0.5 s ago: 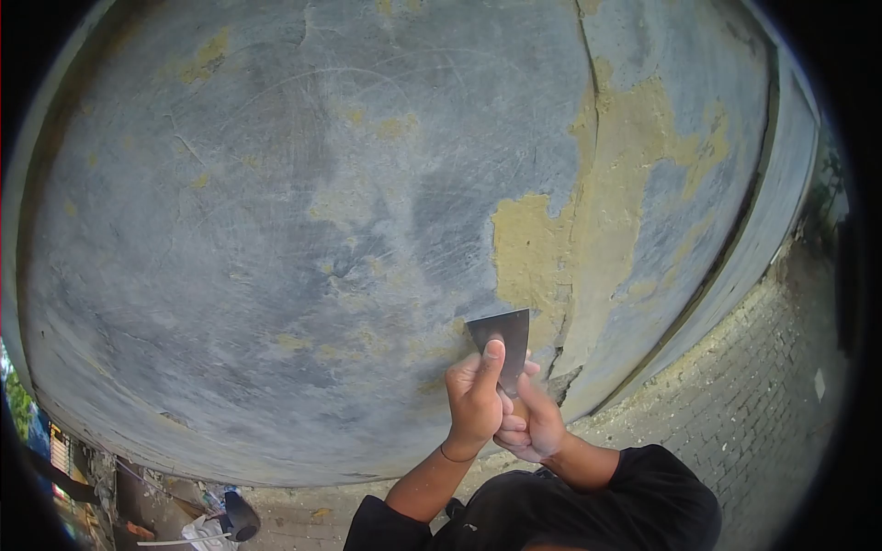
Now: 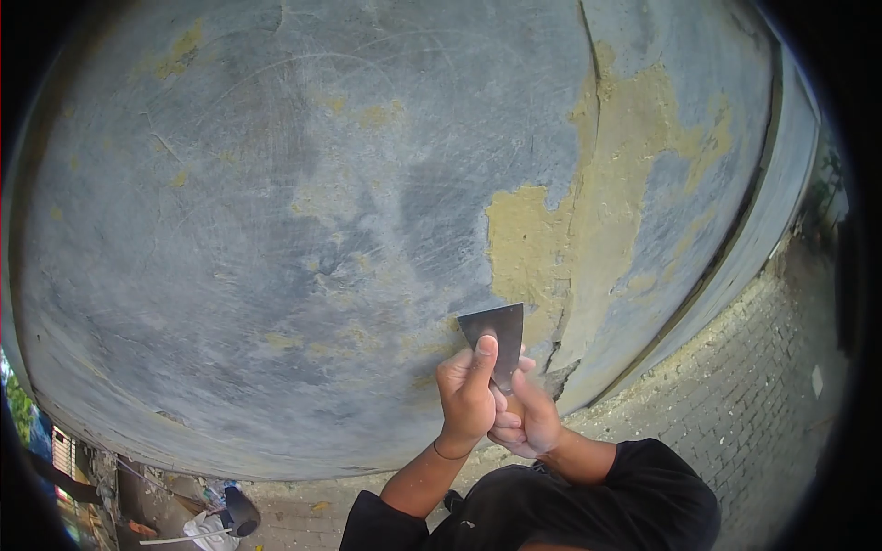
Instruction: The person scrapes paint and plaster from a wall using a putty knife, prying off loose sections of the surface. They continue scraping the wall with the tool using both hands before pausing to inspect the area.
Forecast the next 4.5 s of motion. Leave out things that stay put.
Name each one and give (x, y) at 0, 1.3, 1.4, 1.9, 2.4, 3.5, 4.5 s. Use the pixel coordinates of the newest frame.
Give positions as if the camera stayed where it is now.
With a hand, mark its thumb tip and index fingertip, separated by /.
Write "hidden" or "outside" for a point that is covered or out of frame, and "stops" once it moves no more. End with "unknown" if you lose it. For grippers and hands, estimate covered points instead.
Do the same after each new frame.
metal putty knife with orange handle: (502, 357) (498, 369) (498, 360) (498, 369) (494, 364) (488, 369) (489, 370)
left hand: (484, 338)/(514, 357) (479, 343)/(508, 360) (479, 340)/(508, 357) (478, 342)/(507, 359) (472, 346)/(503, 362) stops

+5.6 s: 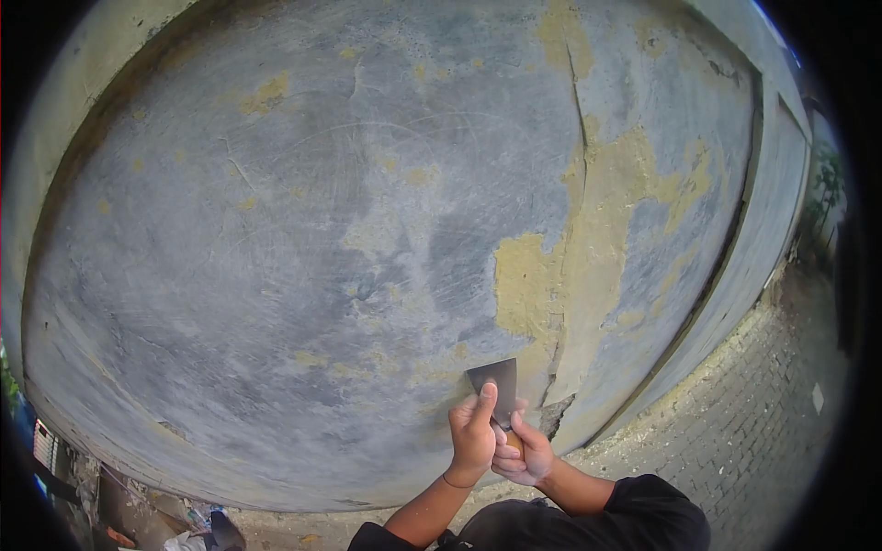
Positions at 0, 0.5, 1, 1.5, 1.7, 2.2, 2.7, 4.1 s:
metal putty knife with orange handle: (502, 404) (519, 417) (526, 454) (509, 415) (545, 434) (534, 394) (542, 533) hidden
left hand: (489, 385)/(512, 398) (494, 434)/(505, 433) (447, 465)/(455, 465) (458, 462)/(466, 461) (469, 467)/(476, 466) (490, 477)/(493, 468) outside/(461, 548) unknown
right hand: (520, 410)/(505, 439) (524, 434)/(518, 441) (520, 428)/(511, 439) (517, 444)/(509, 449) (532, 467)/(520, 461) (538, 419)/(528, 439) outside unknown

